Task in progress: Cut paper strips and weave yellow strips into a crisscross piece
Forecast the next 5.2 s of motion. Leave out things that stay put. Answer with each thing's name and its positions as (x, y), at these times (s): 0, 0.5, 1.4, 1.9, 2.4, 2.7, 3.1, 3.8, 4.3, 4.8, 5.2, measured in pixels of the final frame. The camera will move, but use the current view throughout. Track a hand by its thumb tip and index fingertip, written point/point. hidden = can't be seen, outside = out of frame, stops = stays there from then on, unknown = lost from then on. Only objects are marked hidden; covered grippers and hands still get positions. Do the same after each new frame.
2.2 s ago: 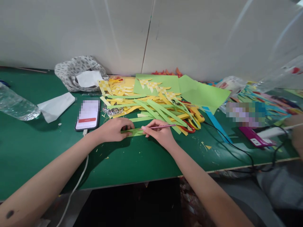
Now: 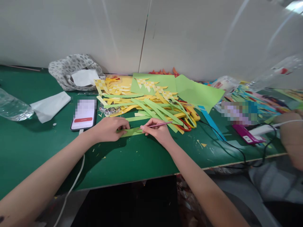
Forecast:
pink craft knife: (155, 125) (155, 126) (159, 125) (158, 125) (159, 124) (161, 124) (164, 123) (168, 120) (159, 123) (157, 124) (164, 121)
right hand: (140, 126)/(144, 129) (140, 127)/(145, 129) (142, 126)/(148, 129) (142, 127)/(148, 128) (144, 126)/(149, 128) (145, 125)/(151, 127) (147, 123)/(153, 126) (156, 121)/(161, 124) (146, 123)/(151, 127) (143, 125)/(148, 128) (149, 122)/(154, 125)

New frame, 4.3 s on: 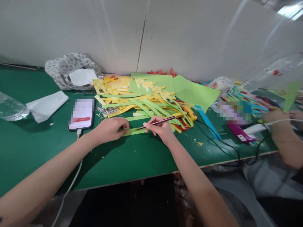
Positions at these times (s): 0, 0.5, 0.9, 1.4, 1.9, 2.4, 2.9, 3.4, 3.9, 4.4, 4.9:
pink craft knife: (157, 122) (155, 123) (161, 121) (167, 120) (154, 124) (158, 122) (163, 121) (155, 129) (176, 116) (158, 122) (156, 123)
right hand: (144, 123)/(149, 126) (141, 124)/(146, 127) (147, 121)/(152, 125) (156, 120)/(160, 123) (140, 127)/(142, 128) (144, 124)/(148, 126) (151, 121)/(156, 124) (143, 128)/(143, 126) (178, 106)/(165, 105) (147, 120)/(152, 125) (144, 123)/(149, 126)

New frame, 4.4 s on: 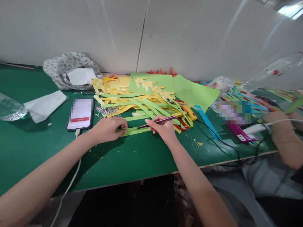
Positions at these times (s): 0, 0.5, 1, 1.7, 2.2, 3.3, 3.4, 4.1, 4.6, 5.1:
pink craft knife: (157, 122) (156, 123) (157, 123) (156, 123) (158, 123) (160, 122) (162, 122) (165, 121) (156, 124) (161, 121)
left hand: (125, 130)/(124, 130) (126, 129)/(124, 130) (125, 130)/(124, 131) (126, 130)/(124, 131) (125, 130)/(124, 131) (125, 130)/(124, 131) (125, 130)/(124, 131) (117, 129)/(116, 128) (123, 132)/(124, 132) (123, 131)/(123, 131)
right hand: (147, 120)/(151, 125) (144, 123)/(148, 126) (145, 122)/(149, 126) (144, 123)/(149, 126) (145, 122)/(150, 126) (148, 121)/(153, 125) (149, 121)/(154, 125) (154, 119)/(159, 123) (143, 124)/(148, 126) (148, 119)/(154, 124)

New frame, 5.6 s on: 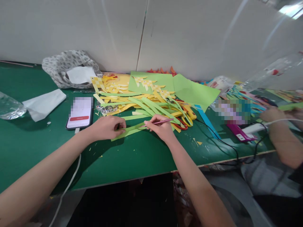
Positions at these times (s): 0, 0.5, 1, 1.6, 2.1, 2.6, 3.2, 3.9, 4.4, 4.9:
pink craft knife: (157, 123) (155, 124) (158, 122) (159, 123) (163, 121) (162, 122) (146, 133) (148, 118) stops
slit green paper strip: (132, 130) (133, 130) (134, 130) (133, 130) (132, 131) (120, 105) (124, 124) (135, 124) stops
long green paper strip: hidden hidden hidden hidden hidden hidden hidden (154, 104) (141, 119) (147, 104)
left hand: (123, 131)/(123, 131) (124, 130)/(125, 130) (125, 130)/(125, 130) (124, 132)/(122, 129) (116, 131)/(115, 132) (122, 107)/(118, 109) (124, 109)/(118, 106) (127, 114)/(125, 110) (133, 126)/(135, 123) (125, 121)/(132, 113)
right hand: (144, 122)/(149, 126) (142, 124)/(147, 127) (146, 121)/(151, 125) (145, 122)/(151, 126) (151, 118)/(156, 123) (153, 113)/(148, 119) (129, 134)/(137, 128) (157, 116)/(146, 106) (143, 108)/(140, 107) (165, 105)/(163, 97)

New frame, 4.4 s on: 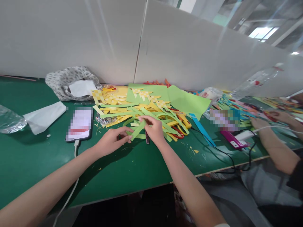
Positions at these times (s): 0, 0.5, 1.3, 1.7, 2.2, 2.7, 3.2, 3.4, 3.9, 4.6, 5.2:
slit green paper strip: (139, 136) (139, 136) (139, 136) (139, 136) (139, 136) (139, 136) (139, 136) (139, 136) (133, 140) (137, 127) (137, 127)
pale yellow paper strip: (98, 110) (98, 110) (101, 108) (110, 106) (119, 118) (120, 120) (121, 135) (117, 152) stops
pale yellow paper strip: hidden hidden hidden hidden hidden hidden hidden (120, 122) (115, 138) (121, 144) (121, 144)
long green paper strip: (139, 129) (144, 115) hidden hidden hidden hidden hidden hidden hidden hidden hidden
left hand: (131, 137)/(133, 134) (124, 131)/(130, 124) (122, 138)/(126, 136) (121, 137)/(125, 136) (124, 125)/(117, 110) (118, 119)/(118, 118) (116, 128)/(119, 127) (115, 127)/(120, 127) (113, 140)/(118, 137) (127, 133)/(129, 132) (130, 131)/(132, 127)
right hand: (141, 119)/(138, 117) (161, 115)/(158, 108) (111, 110)/(110, 108) (118, 100)/(115, 99) (132, 114)/(135, 112) (135, 121)/(135, 120) (130, 127)/(128, 113) (131, 125)/(123, 124) (130, 131)/(129, 115) (145, 118)/(145, 115) (154, 113)/(156, 110)

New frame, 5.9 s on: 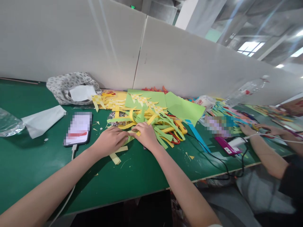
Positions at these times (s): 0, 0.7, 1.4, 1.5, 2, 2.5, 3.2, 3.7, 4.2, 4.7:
green paper strip: hidden (127, 140) (119, 139) (118, 144) (118, 151) stops
bright yellow paper strip: hidden hidden hidden hidden (123, 124) (124, 133) (126, 136) (126, 134) (125, 133) (124, 132)
bunch of green paper strips: hidden hidden hidden hidden (157, 133) (157, 131) (155, 130) (174, 128) (158, 121) (144, 116)
left hand: (127, 137)/(128, 136) (124, 134)/(125, 134) (119, 130)/(110, 136) (118, 131)/(109, 131) (125, 131)/(122, 134) (124, 128)/(122, 131) (125, 130)/(123, 133) (125, 130)/(123, 133) (124, 130)/(122, 132) (123, 128)/(121, 130)
right hand: (129, 133)/(132, 132) (129, 114)/(131, 117) (131, 130)/(130, 131) (136, 126)/(133, 130) (111, 161)/(112, 156) (160, 129)/(162, 124) (185, 132)/(184, 125) (179, 128)/(179, 124) (160, 126)/(159, 115) (147, 110)/(143, 107)

